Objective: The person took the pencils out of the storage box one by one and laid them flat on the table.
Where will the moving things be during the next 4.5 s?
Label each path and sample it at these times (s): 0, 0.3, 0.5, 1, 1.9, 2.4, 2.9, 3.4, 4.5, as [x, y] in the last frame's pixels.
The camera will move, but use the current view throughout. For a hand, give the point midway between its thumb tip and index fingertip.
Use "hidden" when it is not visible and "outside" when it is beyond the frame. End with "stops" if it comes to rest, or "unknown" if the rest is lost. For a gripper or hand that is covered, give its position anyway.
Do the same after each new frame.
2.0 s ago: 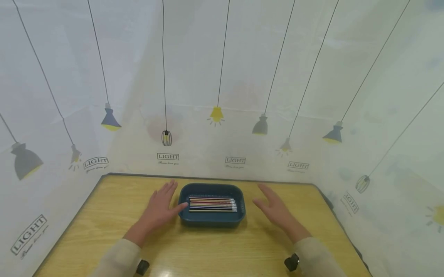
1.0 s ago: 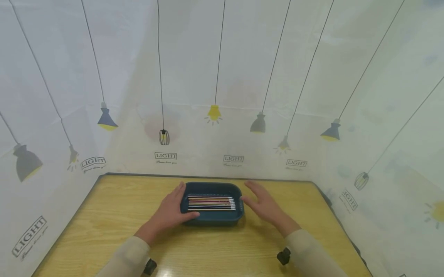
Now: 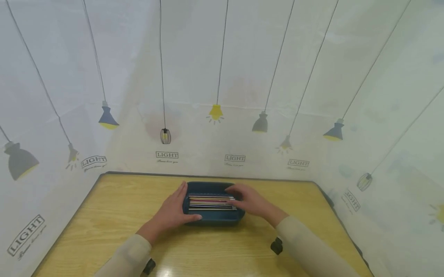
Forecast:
yellow pencil: [212, 209] [212, 209] [212, 209] [212, 209] [211, 211] [211, 212] [211, 209] [214, 201] [250, 189]
right hand: [227, 194] [218, 197] [214, 199] [208, 203] [208, 208] [209, 208] [209, 205] [210, 198] [244, 186]

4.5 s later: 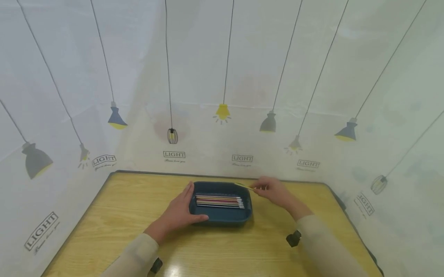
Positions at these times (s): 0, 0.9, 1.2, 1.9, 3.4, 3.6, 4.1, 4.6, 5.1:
yellow pencil: [257, 190] [274, 192] [275, 194] [273, 197] stops
right hand: [251, 187] [268, 189] [269, 190] [268, 193] [267, 192] [267, 188] [256, 181] [240, 183] [226, 188]

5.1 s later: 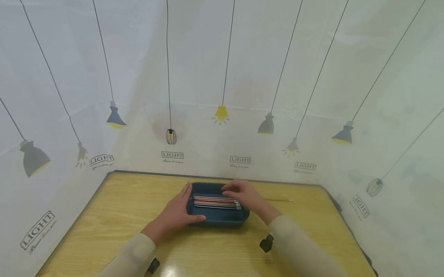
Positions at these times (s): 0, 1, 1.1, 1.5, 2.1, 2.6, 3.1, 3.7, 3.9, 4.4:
dark blue pencil: [217, 207] [217, 207] [217, 207] [217, 207] [216, 207] [216, 210] [216, 209] [216, 206] [216, 204] [222, 198]
right hand: [223, 189] [213, 201] [213, 201] [212, 203] [213, 205] [213, 206] [213, 206] [212, 203] [212, 202] [216, 196]

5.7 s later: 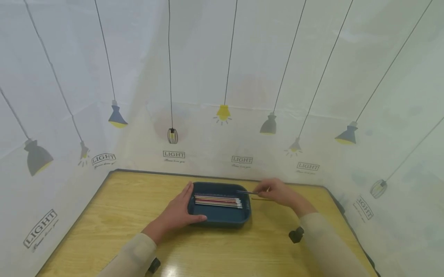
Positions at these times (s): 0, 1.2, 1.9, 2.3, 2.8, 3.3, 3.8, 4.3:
dark blue pencil: [258, 193] [278, 199] [277, 202] stops
right hand: [255, 191] [272, 195] [270, 199] [269, 199] [268, 199] [268, 199] [268, 198] [261, 192]

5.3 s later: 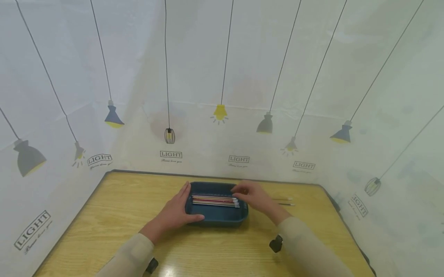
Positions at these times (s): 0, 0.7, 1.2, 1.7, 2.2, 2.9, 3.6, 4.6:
dark blue pencil: [215, 205] [215, 205] [215, 205] [215, 205] [215, 207] [214, 207] [215, 202] [232, 194]
right hand: [232, 191] [218, 196] [213, 200] [210, 201] [211, 204] [212, 205] [211, 200] [231, 193]

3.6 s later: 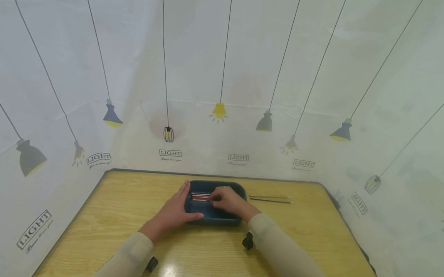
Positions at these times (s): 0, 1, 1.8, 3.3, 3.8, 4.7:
dark blue pencil: [214, 201] [232, 193] [259, 193] [275, 202] stops
right hand: [211, 199] [231, 191] [255, 191] [269, 198] stops

